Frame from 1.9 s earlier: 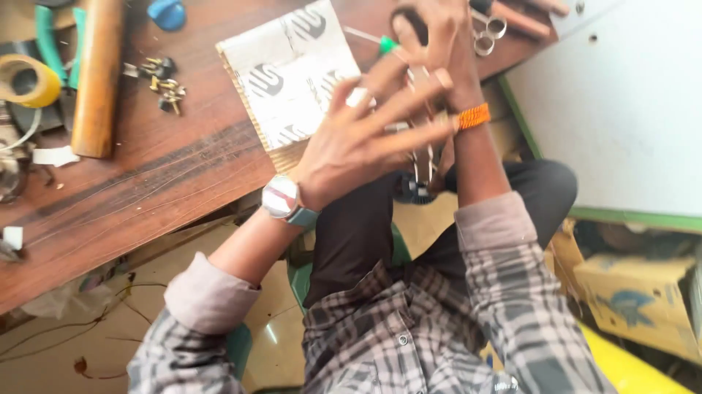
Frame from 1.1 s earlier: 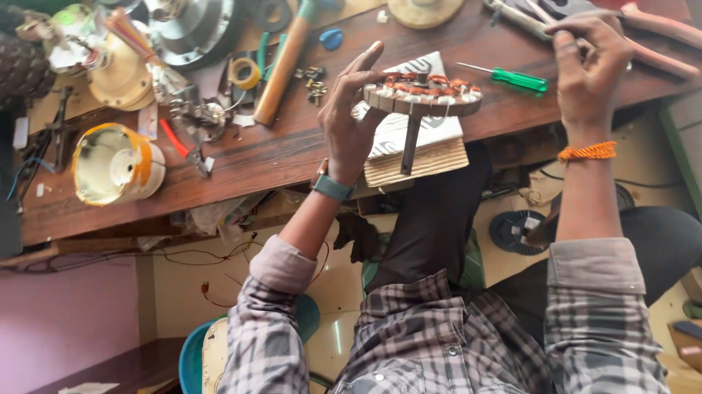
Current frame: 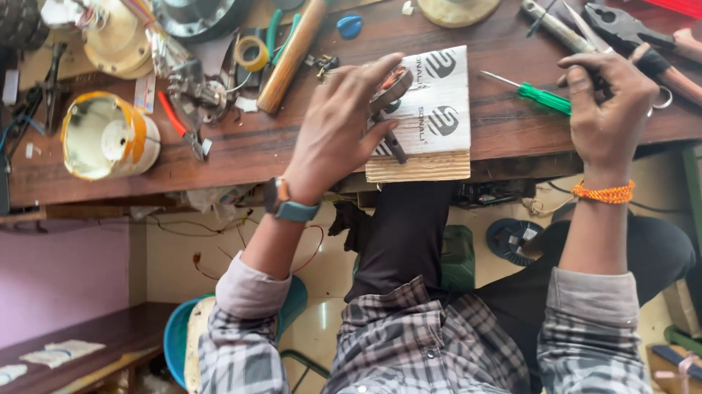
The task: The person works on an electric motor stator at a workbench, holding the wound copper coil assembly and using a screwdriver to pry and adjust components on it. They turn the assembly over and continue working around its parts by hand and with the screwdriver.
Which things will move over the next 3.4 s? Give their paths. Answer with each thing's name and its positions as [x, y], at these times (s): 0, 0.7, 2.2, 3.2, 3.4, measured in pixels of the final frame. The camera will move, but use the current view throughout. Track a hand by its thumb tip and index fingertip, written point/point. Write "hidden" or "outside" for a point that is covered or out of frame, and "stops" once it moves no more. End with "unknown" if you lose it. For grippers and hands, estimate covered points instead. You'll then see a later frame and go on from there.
copper-wound motor stator with shaft: [386, 93] [453, 60] [468, 77] [479, 85] [471, 86]
left hand: [389, 126]/[388, 58] [463, 74]/outside [440, 106]/[465, 94] [459, 115]/[452, 102] [454, 108]/[439, 115]
right hand: [578, 68]/[567, 64] [585, 64]/[576, 63] [507, 130]/[501, 120] [475, 187]/[465, 183] [529, 180]/[518, 173]

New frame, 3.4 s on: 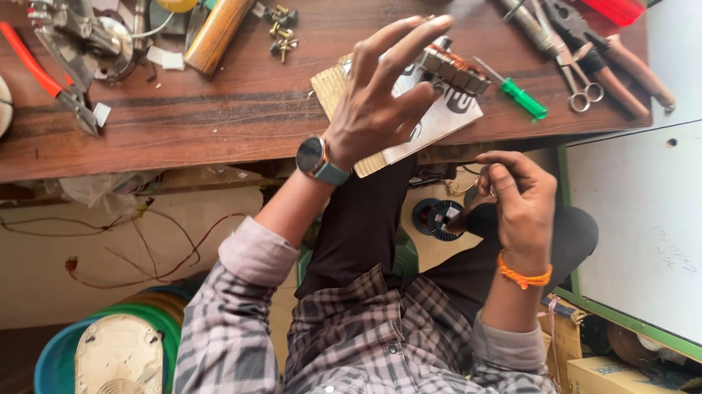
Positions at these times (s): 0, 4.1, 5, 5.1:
copper-wound motor stator with shaft: [450, 68] [468, 102] [471, 76] [475, 77]
left hand: [428, 90]/[414, 96] [438, 97]/[428, 93] [457, 92]/[440, 83] [460, 94]/[441, 83]
right hand: [491, 167]/[479, 159] [499, 181]/[487, 159] [485, 47]/[488, 51] [486, 53]/[488, 49]

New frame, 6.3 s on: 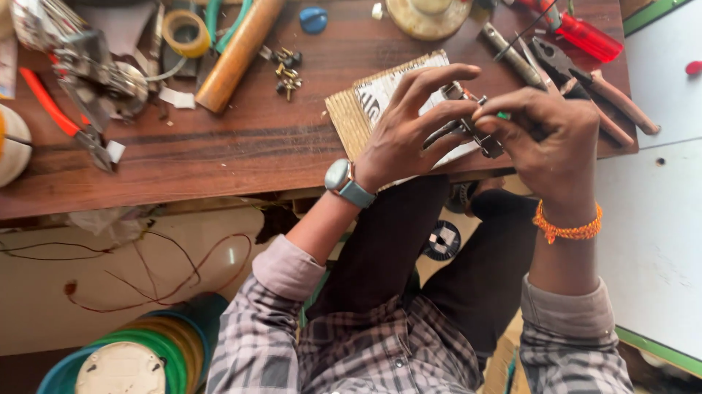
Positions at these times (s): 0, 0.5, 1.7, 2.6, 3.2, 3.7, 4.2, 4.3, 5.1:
copper-wound motor stator with shaft: [474, 120] [478, 137] [474, 127] [494, 121] [503, 105] [482, 107] [472, 100] stops
left hand: [468, 138]/[476, 102] [472, 140]/[484, 106] [461, 140]/[472, 95] [476, 123]/[494, 89] [480, 132]/[488, 99] [459, 155]/[458, 145] [456, 126]/[450, 124] [459, 128]/[452, 126] [454, 117]/[452, 89]
right hand: [482, 114]/[486, 112] [494, 138]/[504, 130] [490, 183]/[479, 177] [468, 205]/[464, 202] [436, 184]/[436, 179] [477, 182]/[470, 173] [499, 94]/[511, 93] [498, 88]/[506, 83] [505, 71]/[513, 69]

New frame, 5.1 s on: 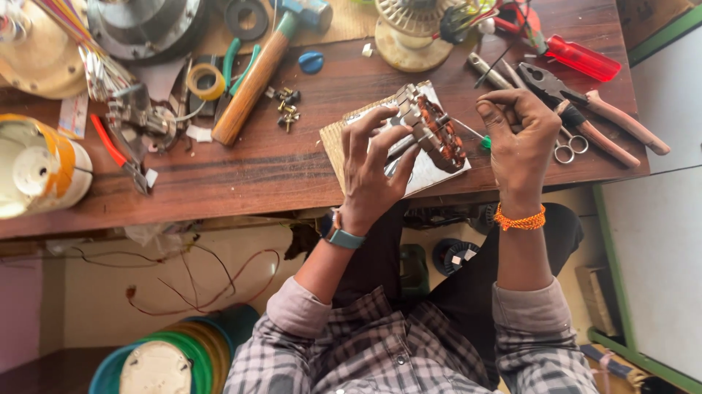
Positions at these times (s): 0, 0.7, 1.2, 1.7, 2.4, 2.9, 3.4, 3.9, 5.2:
copper-wound motor stator with shaft: [431, 128] [434, 135] [436, 133] [415, 127] [395, 117] [396, 118] [402, 119] [406, 123] [418, 123]
green-handled screwdriver: [480, 139] [480, 139] [480, 139] [479, 159] [471, 147] stops
left hand: [421, 148]/[410, 124] [421, 166]/[432, 137] [418, 158]/[430, 129] [405, 138]/[401, 117] [377, 139]/[371, 115] [380, 139]/[375, 112] [390, 138]/[384, 110] [396, 147]/[391, 114] [408, 149]/[412, 120]
right hand: [475, 101]/[484, 99] [503, 123]/[506, 125] [457, 131]/[443, 114] [445, 119]/[441, 112] [468, 122]/[456, 116] [534, 66]/[492, 84] [459, 177]/[452, 151] [462, 194]/[456, 165] [429, 154]/[435, 145]

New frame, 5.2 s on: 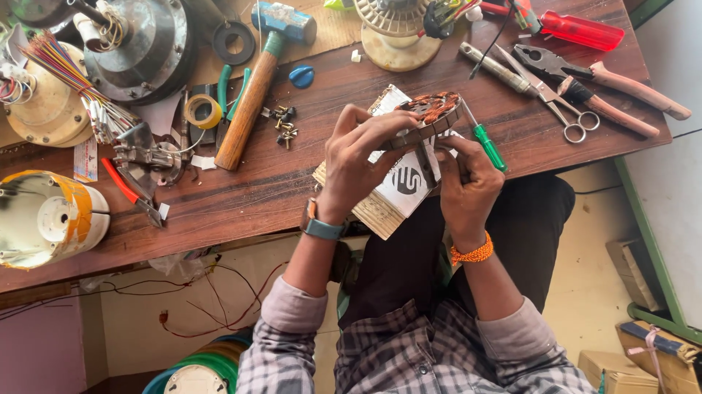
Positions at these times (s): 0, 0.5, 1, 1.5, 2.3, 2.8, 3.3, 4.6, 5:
copper-wound motor stator with shaft: [423, 120] [451, 125] [431, 109] [437, 113] [435, 106] [452, 123] [446, 124] [436, 122] [428, 108]
left hand: [416, 149]/[416, 118] [435, 145]/[470, 124] [402, 147]/[447, 136] [448, 160]/[447, 151] [430, 123]/[425, 126] [453, 137]/[459, 97] [435, 140]/[446, 115] [426, 147]/[440, 115] [417, 148]/[441, 140]
right hand: [439, 150]/[444, 139] [458, 152]/[453, 144] [432, 161]/[433, 154] [471, 132]/[481, 128] [444, 90]/[461, 92] [467, 92]/[476, 97] [461, 145]/[467, 142] [437, 156]/[442, 149] [428, 150]/[431, 147]

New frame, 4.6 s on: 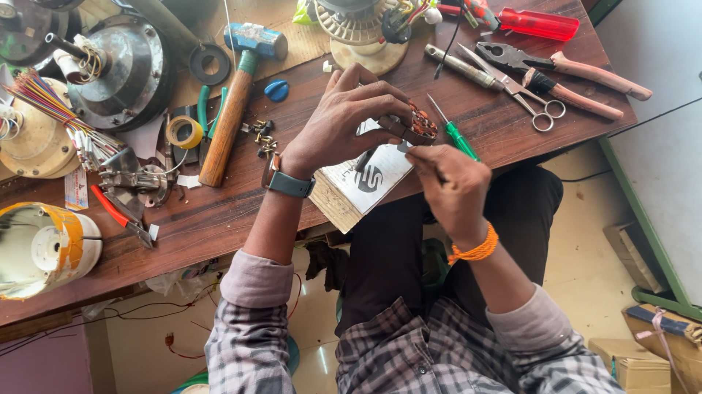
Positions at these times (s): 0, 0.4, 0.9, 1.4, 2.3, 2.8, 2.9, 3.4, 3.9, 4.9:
copper-wound motor stator with shaft: [406, 123] [396, 110] [393, 103] [396, 114] [405, 117] [404, 115] [403, 112] [410, 115] [422, 108] [381, 128]
cardboard pad with white printed top: [360, 171] [360, 171] [360, 171] [360, 171] [360, 171] [360, 171] [360, 171] [360, 171] [356, 159] [354, 152]
left hand: [399, 148]/[409, 116] [392, 149]/[411, 139] [401, 140]/[390, 136] [392, 124]/[383, 129] [400, 132]/[393, 130] [398, 129]/[392, 127] [397, 125]/[389, 121] [401, 125]/[385, 108] [377, 199]/[346, 174] [379, 191]/[322, 120]
right hand: [409, 155]/[413, 148] [402, 150]/[405, 147] [411, 132]/[415, 127] [400, 95]/[408, 92] [415, 97]/[427, 97] [414, 93]/[422, 94] [423, 90]/[432, 91] [423, 144]/[430, 95] [421, 125]/[444, 104] [384, 146]/[397, 126]

